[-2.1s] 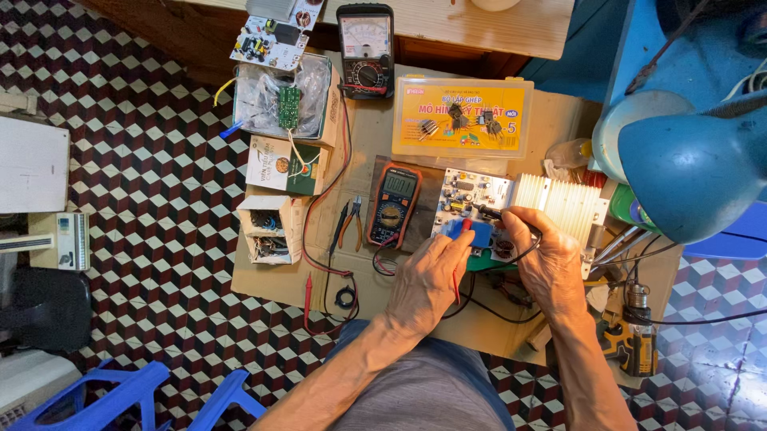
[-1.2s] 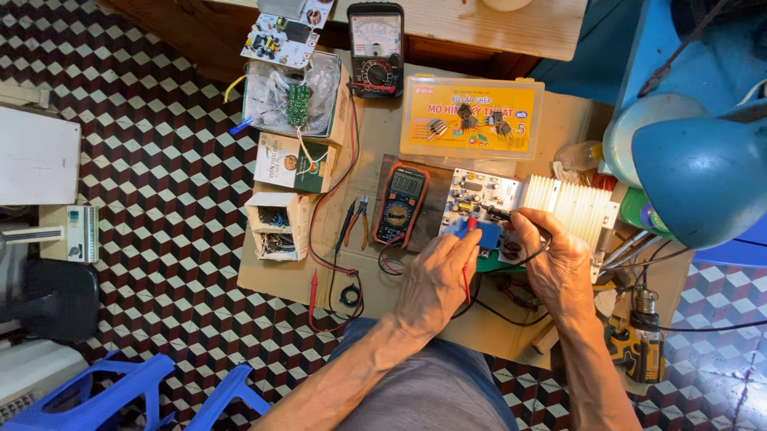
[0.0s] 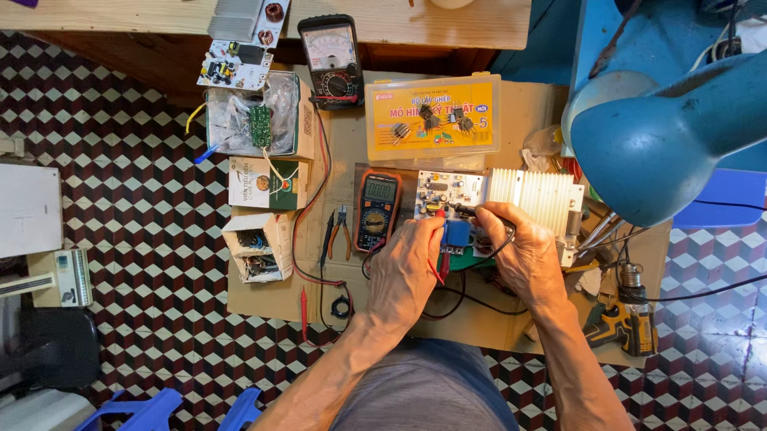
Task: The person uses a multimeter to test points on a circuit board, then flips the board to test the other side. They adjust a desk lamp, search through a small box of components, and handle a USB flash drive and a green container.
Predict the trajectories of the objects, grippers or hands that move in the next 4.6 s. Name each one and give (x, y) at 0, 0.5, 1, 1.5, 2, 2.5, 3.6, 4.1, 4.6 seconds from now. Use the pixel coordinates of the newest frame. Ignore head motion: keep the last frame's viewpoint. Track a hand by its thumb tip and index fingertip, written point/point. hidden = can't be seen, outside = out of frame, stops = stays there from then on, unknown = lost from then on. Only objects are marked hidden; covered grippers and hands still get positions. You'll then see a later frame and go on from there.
red multimeter probe: (439, 223) (440, 242) (424, 214) (423, 214) (429, 215) (424, 216) hidden (440, 352) (461, 396)
black multimeter probe: (475, 212) (472, 213) (476, 214) (477, 213) (478, 214) (479, 214) (443, 313) (421, 345) (432, 375)
left hand: (442, 235)/(437, 223) (446, 264)/(442, 245) (436, 218)/(432, 203) (438, 216)/(431, 205) (442, 218)/(438, 205) (436, 218)/(433, 202) (419, 288)/(449, 306) (423, 321)/(451, 342) (428, 354)/(451, 391)
right hand: (483, 215)/(479, 207) (482, 214)/(480, 207) (484, 217)/(482, 209) (485, 218)/(483, 209) (485, 216)/(482, 207) (484, 217)/(482, 208) (454, 336)/(442, 289) (506, 386)/(461, 355) (474, 421)/(457, 388)

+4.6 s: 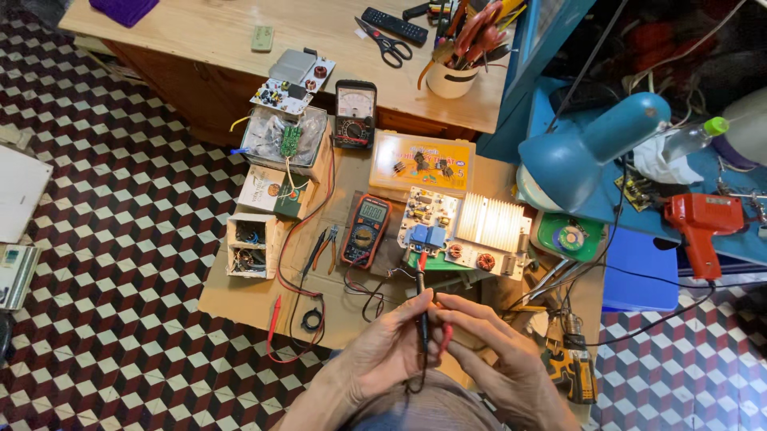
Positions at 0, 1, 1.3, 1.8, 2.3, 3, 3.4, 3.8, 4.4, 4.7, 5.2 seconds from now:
red multimeter probe: (445, 326) (534, 274) (493, 233) (466, 211) (469, 210) (471, 209) (471, 207) stops
black multimeter probe: (422, 309) (441, 320) (409, 285) (405, 197) (418, 200) (425, 198) stops
left hand: (421, 293)/(436, 321) (430, 338)/(461, 279) (427, 274)/(427, 237) (410, 202)/(409, 187) (427, 202)/(424, 192) (430, 200)/(428, 189) stops
right hand: (452, 351)/(443, 316) (559, 286)/(556, 267) (497, 242)/(492, 230) (471, 213)/(467, 212) (471, 213)/(469, 209) (470, 210)/(468, 208) (471, 209)/(467, 206) (469, 209)/(466, 207) stops

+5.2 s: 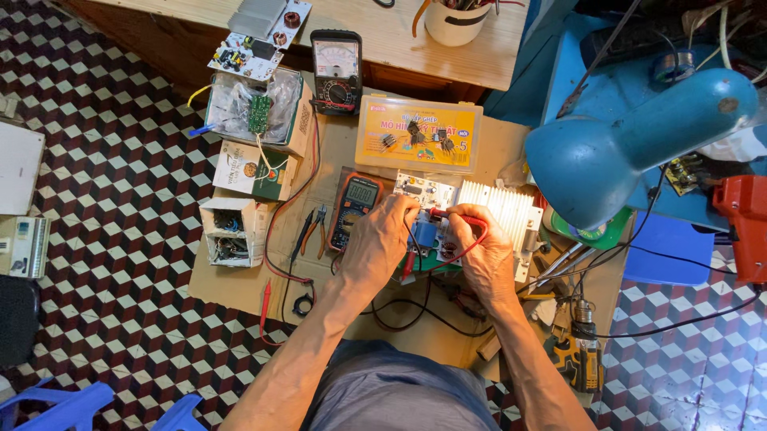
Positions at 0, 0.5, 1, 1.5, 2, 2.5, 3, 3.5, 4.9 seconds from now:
red multimeter probe: (455, 217) (458, 212) (458, 214) (456, 215) (457, 216) (456, 215) (456, 215) (462, 219) (465, 382)
black multimeter probe: (406, 212) (415, 220) (419, 218) (417, 221) (403, 213) (403, 210) (403, 210) (399, 214) (452, 372)
left hand: (413, 213)/(408, 207) (417, 213)/(410, 213) (414, 220)/(413, 210) (412, 218)/(410, 212) (410, 209)/(407, 205) (409, 210)/(404, 205) (410, 209)/(404, 202) (409, 212)/(406, 204) (456, 398)/(461, 386)
right hand: (454, 219)/(451, 213) (461, 215)/(460, 213) (459, 216)/(459, 211) (456, 217)/(454, 212) (455, 217)/(451, 215) (454, 218)/(451, 215) (452, 218)/(452, 213) (466, 222)/(464, 215) (462, 397)/(469, 372)

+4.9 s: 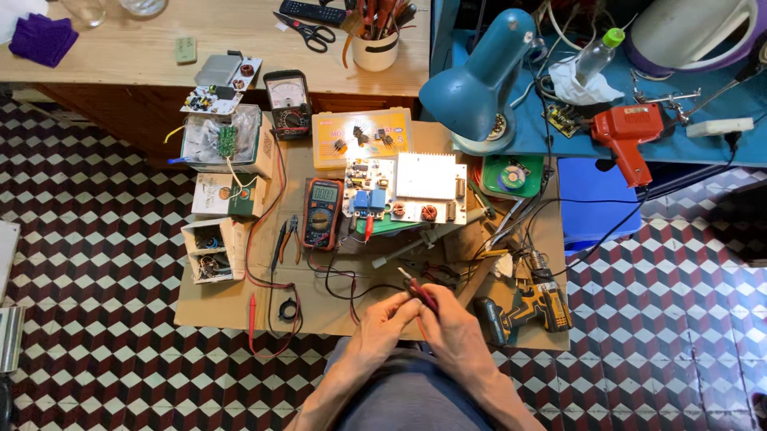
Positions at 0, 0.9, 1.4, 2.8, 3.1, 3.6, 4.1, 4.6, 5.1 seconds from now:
circuit board with heatsink and blue relays: (405, 192) (405, 192) (405, 192) (411, 183) (414, 186) (415, 177) (412, 158) (400, 148) (381, 158)
red multimeter probe: (424, 296) (467, 276) (517, 246) (485, 224) stops
black multimeter probe: (411, 287) (320, 252) (324, 257) (320, 252) hidden hidden hidden hidden hidden
black cable with alligator clips: (355, 241) (355, 241) (355, 241) (355, 241) (346, 229) (342, 201) (338, 172) (322, 154) (294, 135)
left hand: (415, 303)/(423, 303) (323, 257)/(325, 255) (330, 259)/(328, 259) (328, 254)/(328, 250) (327, 252)/(327, 247) (327, 218)/(329, 211) (328, 185)/(332, 185) (312, 167)/(321, 171) (279, 157)/(287, 147)
right hand: (423, 307)/(427, 288) (453, 281)/(468, 274) (508, 263)/(516, 262) (481, 216)/(478, 216) (474, 217)/(477, 214) (481, 210)/(480, 206) (477, 186)/(478, 175) (468, 172)/(466, 159) (466, 188)/(469, 178)

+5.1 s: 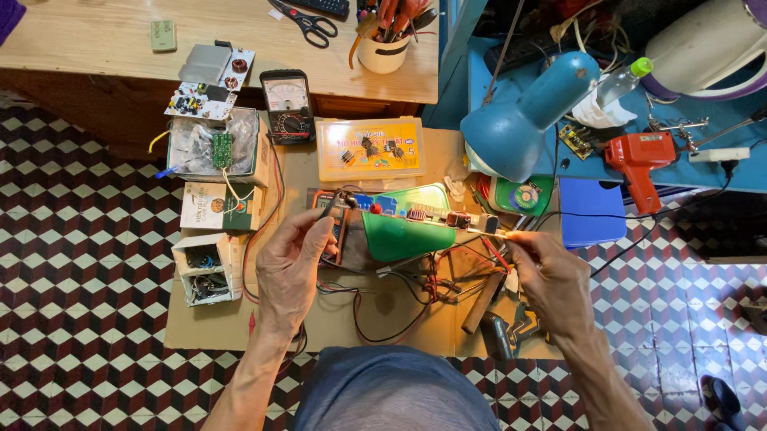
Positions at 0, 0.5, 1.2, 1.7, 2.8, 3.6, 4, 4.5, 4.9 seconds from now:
circuit board with heatsink and blue relays: (422, 213) (421, 225) (423, 215) (416, 217) (416, 230) stops
red multimeter probe: (493, 250) (493, 250) (493, 250) (493, 250) (493, 250) (493, 250) (515, 247) (628, 374) (644, 403)
black cable with alligator clips: (336, 196) (346, 178) (360, 155) (353, 161) (341, 175) stops
left hand: (327, 228)/(331, 212) (338, 190)/(344, 196) (356, 173)/(360, 181) (354, 171)/(357, 177) (321, 200)/(323, 199) (320, 232)/(326, 225) (317, 264)/(310, 251) (422, 314)/(430, 293) (485, 358)/(500, 335)
right hand: (512, 247)/(513, 235) (506, 227)/(500, 226) (498, 231)/(493, 218) (486, 223)/(481, 223) (484, 229)/(481, 233) (531, 279)/(533, 280) (513, 263)/(520, 264) (599, 381)/(596, 366) (629, 427)/(619, 408)

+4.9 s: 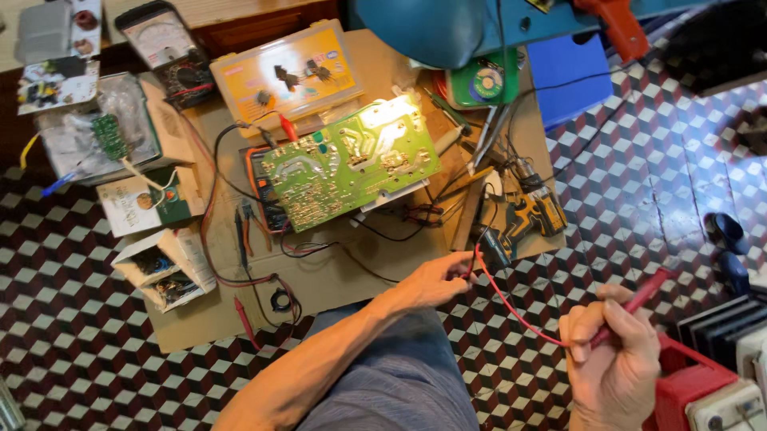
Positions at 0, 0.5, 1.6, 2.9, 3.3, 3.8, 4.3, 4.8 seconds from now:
red multimeter probe: (629, 308) (535, 249) (452, 280) (461, 172) (471, 179) (412, 165) (383, 153) (382, 155)
black multimeter probe: hidden (441, 283) (401, 304) (289, 238) (304, 231) (297, 204) (307, 197) (306, 196)
left hand: (466, 284)/(479, 255) (358, 324)/(374, 303) (265, 204)/(271, 198) (294, 243)/(292, 224) (309, 234)/(311, 222) (302, 204)/(297, 196) (312, 200)/(309, 188) (310, 199)/(306, 188)
right hand: (619, 326)/(608, 309) (534, 233)/(515, 228) (450, 297)/(434, 295) (488, 195)/(466, 172) (465, 188)/(456, 165) (422, 173)/(421, 158) (399, 158)/(396, 148) (397, 160)/(395, 150)

